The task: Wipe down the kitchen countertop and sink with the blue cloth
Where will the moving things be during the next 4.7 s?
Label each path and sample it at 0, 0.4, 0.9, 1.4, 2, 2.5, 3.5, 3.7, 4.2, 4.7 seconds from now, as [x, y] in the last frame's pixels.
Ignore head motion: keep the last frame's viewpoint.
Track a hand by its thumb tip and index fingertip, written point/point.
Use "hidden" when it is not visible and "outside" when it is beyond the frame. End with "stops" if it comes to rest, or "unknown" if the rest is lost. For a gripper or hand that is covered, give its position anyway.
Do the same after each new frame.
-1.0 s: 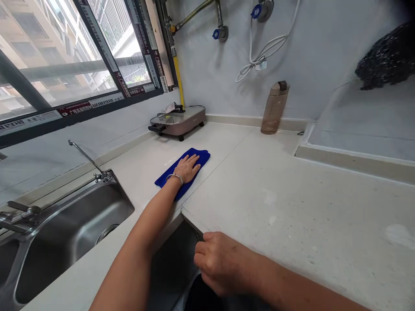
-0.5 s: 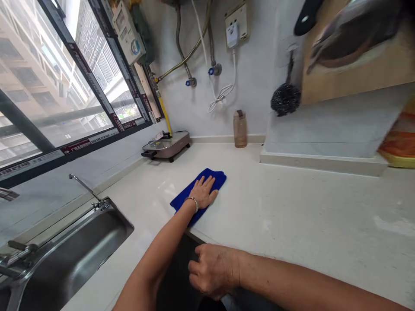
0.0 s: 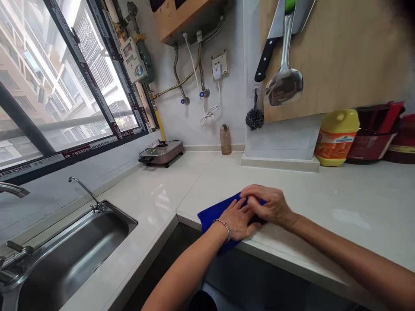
blue cloth: [227, 221] [245, 227] [233, 204] [234, 194] [267, 214] [304, 231] [346, 232] outside [358, 193] [239, 174]
left hand: [260, 226]/[261, 208] [269, 235]/[274, 221] [246, 203]/[255, 200] [232, 199]/[233, 190] [269, 234]/[264, 210] [291, 251]/[293, 228] [186, 211]/[191, 201] [175, 217]/[181, 203] unknown
right hand: [252, 201]/[243, 202] [265, 204]/[257, 205] [262, 202]/[256, 202] [263, 197]/[256, 195] [281, 224]/[267, 208] [325, 244]/[308, 223] [333, 235]/[321, 214] [402, 248]/[392, 224] [324, 184]/[344, 181] [224, 174]/[236, 169]

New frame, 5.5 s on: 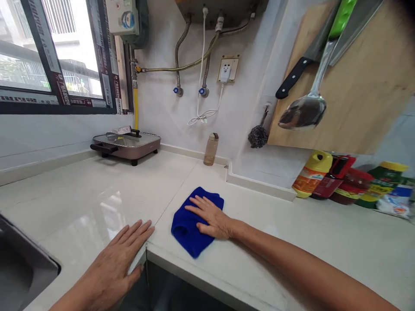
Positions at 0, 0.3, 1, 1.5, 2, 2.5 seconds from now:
blue cloth: [197, 220] [200, 188] [208, 180] [231, 235] [377, 303] outside
right hand: [196, 229]/[186, 209] [195, 191]/[192, 181] [201, 181]/[203, 174] [229, 243]/[216, 219] outside/[341, 273] outside/[374, 306]

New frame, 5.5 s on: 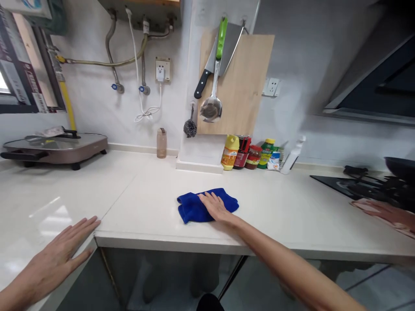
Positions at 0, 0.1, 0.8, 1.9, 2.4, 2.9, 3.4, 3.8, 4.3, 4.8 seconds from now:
blue cloth: [206, 206] [204, 206] [200, 187] [185, 199] [181, 197] [241, 212] [144, 217] [130, 185] [164, 177] [171, 220]
left hand: [92, 243]/[100, 219] [93, 244]/[100, 221] [92, 248]/[101, 222] [91, 248]/[101, 223] [92, 249]/[101, 224] [93, 248]/[102, 223] [92, 252]/[102, 221] [92, 253]/[100, 224] [92, 252]/[100, 224] [91, 254]/[100, 228]
right hand: [201, 197]/[198, 197] [199, 194]/[192, 197] [211, 163]/[208, 163] [185, 189]/[184, 188] [171, 191]/[167, 184] [228, 211]/[223, 199] [133, 219]/[123, 210] [115, 186]/[115, 180] [151, 176]/[154, 171] [159, 225]/[149, 212]

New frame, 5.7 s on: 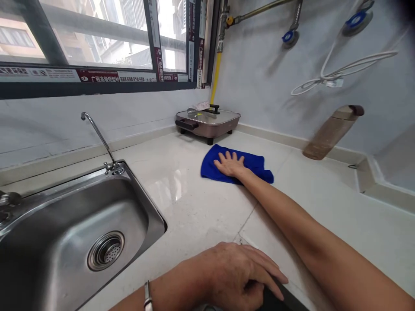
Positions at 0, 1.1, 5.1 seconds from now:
blue cloth: [233, 166] [300, 247] [177, 208]
left hand: [259, 287]/[286, 308] outside unknown
right hand: [214, 160]/[220, 154] [269, 239]/[253, 212] [154, 216]/[147, 205]

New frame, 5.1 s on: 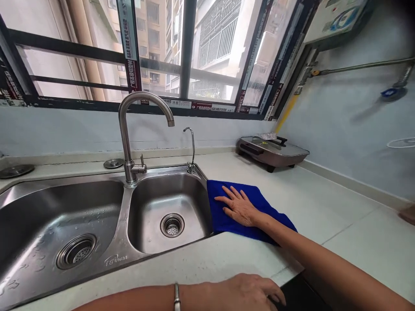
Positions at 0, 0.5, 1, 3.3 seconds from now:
blue cloth: [243, 210] [220, 183] [250, 194] [109, 271]
right hand: [223, 208]/[215, 199] [203, 181]/[200, 173] [231, 187]/[228, 180] unknown

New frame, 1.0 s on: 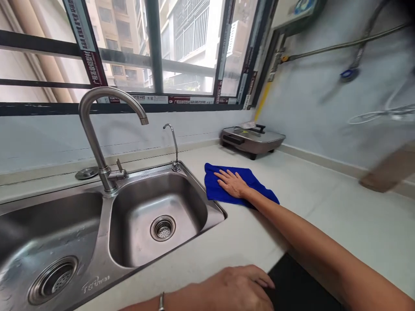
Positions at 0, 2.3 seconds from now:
blue cloth: [236, 185] [89, 299]
left hand: outside [100, 262]/[93, 258]

